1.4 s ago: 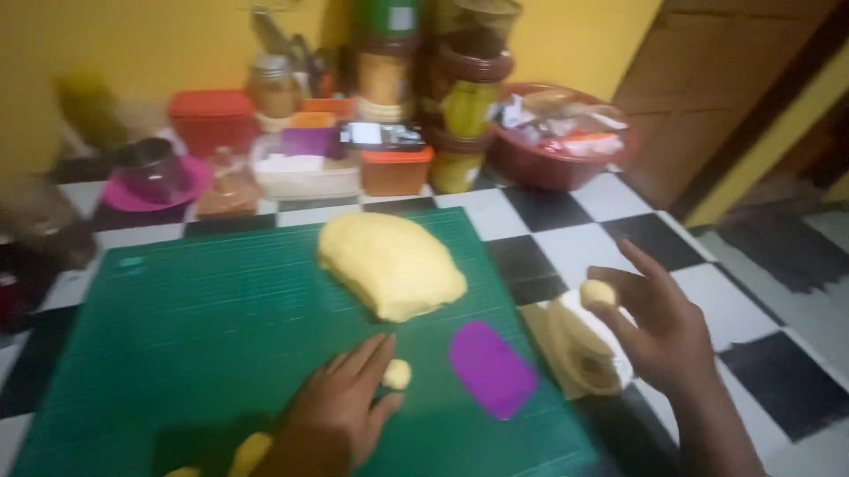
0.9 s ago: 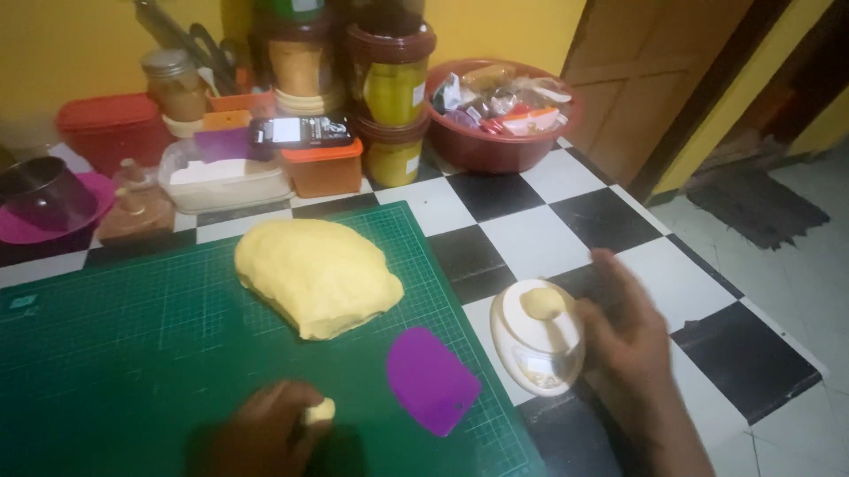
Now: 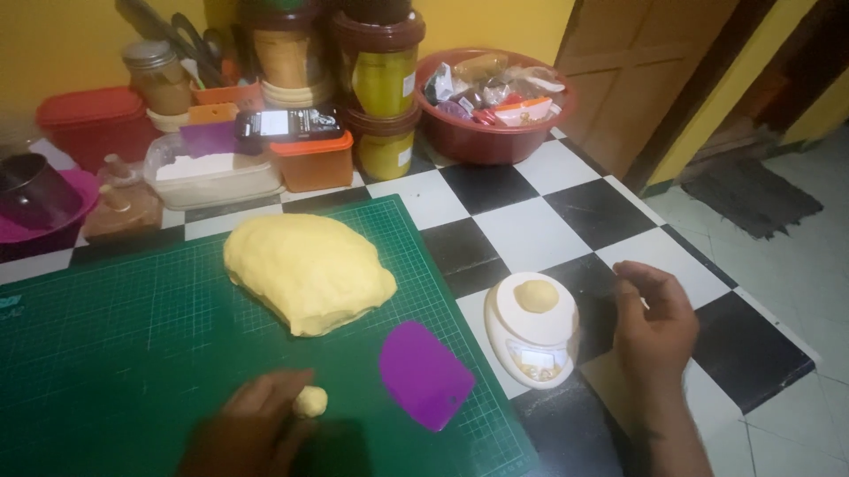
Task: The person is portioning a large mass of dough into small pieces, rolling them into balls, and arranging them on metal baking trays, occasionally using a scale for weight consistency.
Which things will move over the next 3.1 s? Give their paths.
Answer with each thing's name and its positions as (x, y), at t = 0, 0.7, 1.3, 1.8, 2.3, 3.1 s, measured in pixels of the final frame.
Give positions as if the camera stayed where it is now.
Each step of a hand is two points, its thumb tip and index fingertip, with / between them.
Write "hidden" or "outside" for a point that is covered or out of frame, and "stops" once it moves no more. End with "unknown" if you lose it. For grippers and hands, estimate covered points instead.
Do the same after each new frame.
small yellow dough piece: (310, 401) (304, 422) (310, 421) (291, 435) (269, 450) (300, 440)
purple plastic dough scraper: (426, 375) (406, 369) outside (312, 416) (298, 421) (400, 384)
left hand: (318, 415)/(315, 374) (298, 447)/(301, 412) (298, 442)/(298, 432) (275, 453)/(277, 455) (267, 449)/(266, 453) (314, 471)/(303, 425)
right hand: (624, 280)/(619, 267) (404, 417)/(402, 354) outside/(316, 468) (311, 437)/(315, 364) (287, 412)/(276, 386) (337, 409)/(340, 405)

